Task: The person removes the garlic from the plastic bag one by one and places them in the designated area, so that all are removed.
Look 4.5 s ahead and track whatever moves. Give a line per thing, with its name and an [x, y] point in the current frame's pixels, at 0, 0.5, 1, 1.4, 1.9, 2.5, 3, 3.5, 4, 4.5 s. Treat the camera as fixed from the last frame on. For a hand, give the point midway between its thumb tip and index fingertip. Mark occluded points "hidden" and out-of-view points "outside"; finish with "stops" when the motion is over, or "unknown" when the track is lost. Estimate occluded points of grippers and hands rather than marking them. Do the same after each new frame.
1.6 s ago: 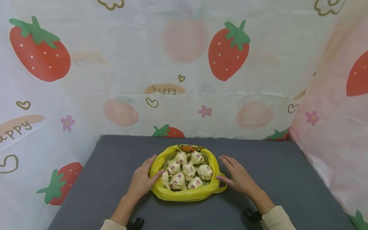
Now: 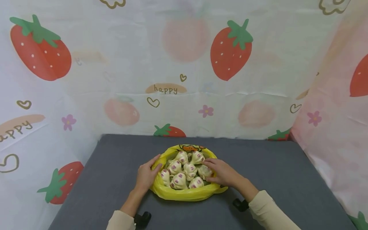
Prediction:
white garlic bulb with purple marks: [205, 171] [205, 172] [205, 173] [204, 172] [203, 169] [204, 165] [208, 158] [216, 154] [222, 151] [229, 150]
right hand: [200, 167] [201, 169] [201, 169] [200, 169] [200, 166] [200, 161] [204, 156] [212, 151] [217, 149] [224, 148]

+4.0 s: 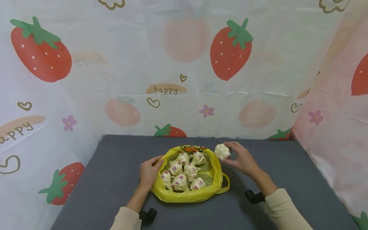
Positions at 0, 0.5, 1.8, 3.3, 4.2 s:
white garlic bulb with purple marks: [223, 151] [230, 150] [241, 150] [240, 153] [241, 156]
right hand: [218, 149] [225, 148] [235, 146] [233, 146] [226, 146]

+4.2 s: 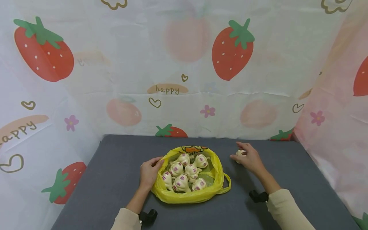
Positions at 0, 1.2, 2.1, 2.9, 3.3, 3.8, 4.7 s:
white garlic bulb with purple marks: [199, 185] [199, 185] [199, 185] [199, 185] [199, 185] [199, 185] [201, 174]
right hand: [228, 146] [211, 156] [200, 170] [195, 176] [194, 177] [193, 178] [197, 167]

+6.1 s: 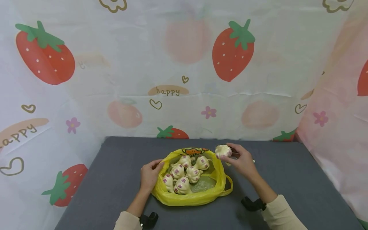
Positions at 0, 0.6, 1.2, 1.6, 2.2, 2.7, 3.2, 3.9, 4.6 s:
white garlic bulb with purple marks: [223, 152] [232, 146] [241, 142] [247, 143] [253, 146] [256, 148] [258, 152] [257, 154] [259, 155]
right hand: [219, 148] [228, 142] [236, 138] [241, 137] [246, 139] [250, 141] [250, 145] [249, 147] [252, 145]

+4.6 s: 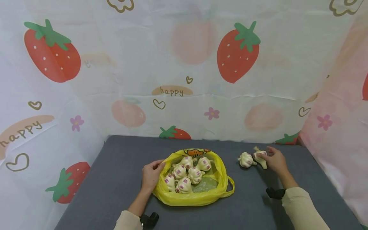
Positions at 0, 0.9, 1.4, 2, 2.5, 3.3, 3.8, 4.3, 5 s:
right hand: [254, 147] [243, 140] [227, 144] [212, 150] [201, 158] [189, 165] [184, 170] [181, 176] [178, 182]

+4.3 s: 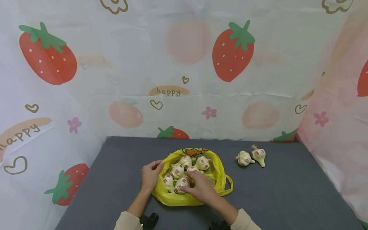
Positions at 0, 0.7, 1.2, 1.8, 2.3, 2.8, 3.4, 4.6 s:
white garlic bulb with purple marks: [182, 185] [181, 187] [181, 187] [181, 179] [183, 172] [191, 166] [205, 160] [228, 144]
right hand: [180, 175] [177, 181] [177, 179] [177, 171] [180, 166] [187, 160] [202, 153] [223, 139]

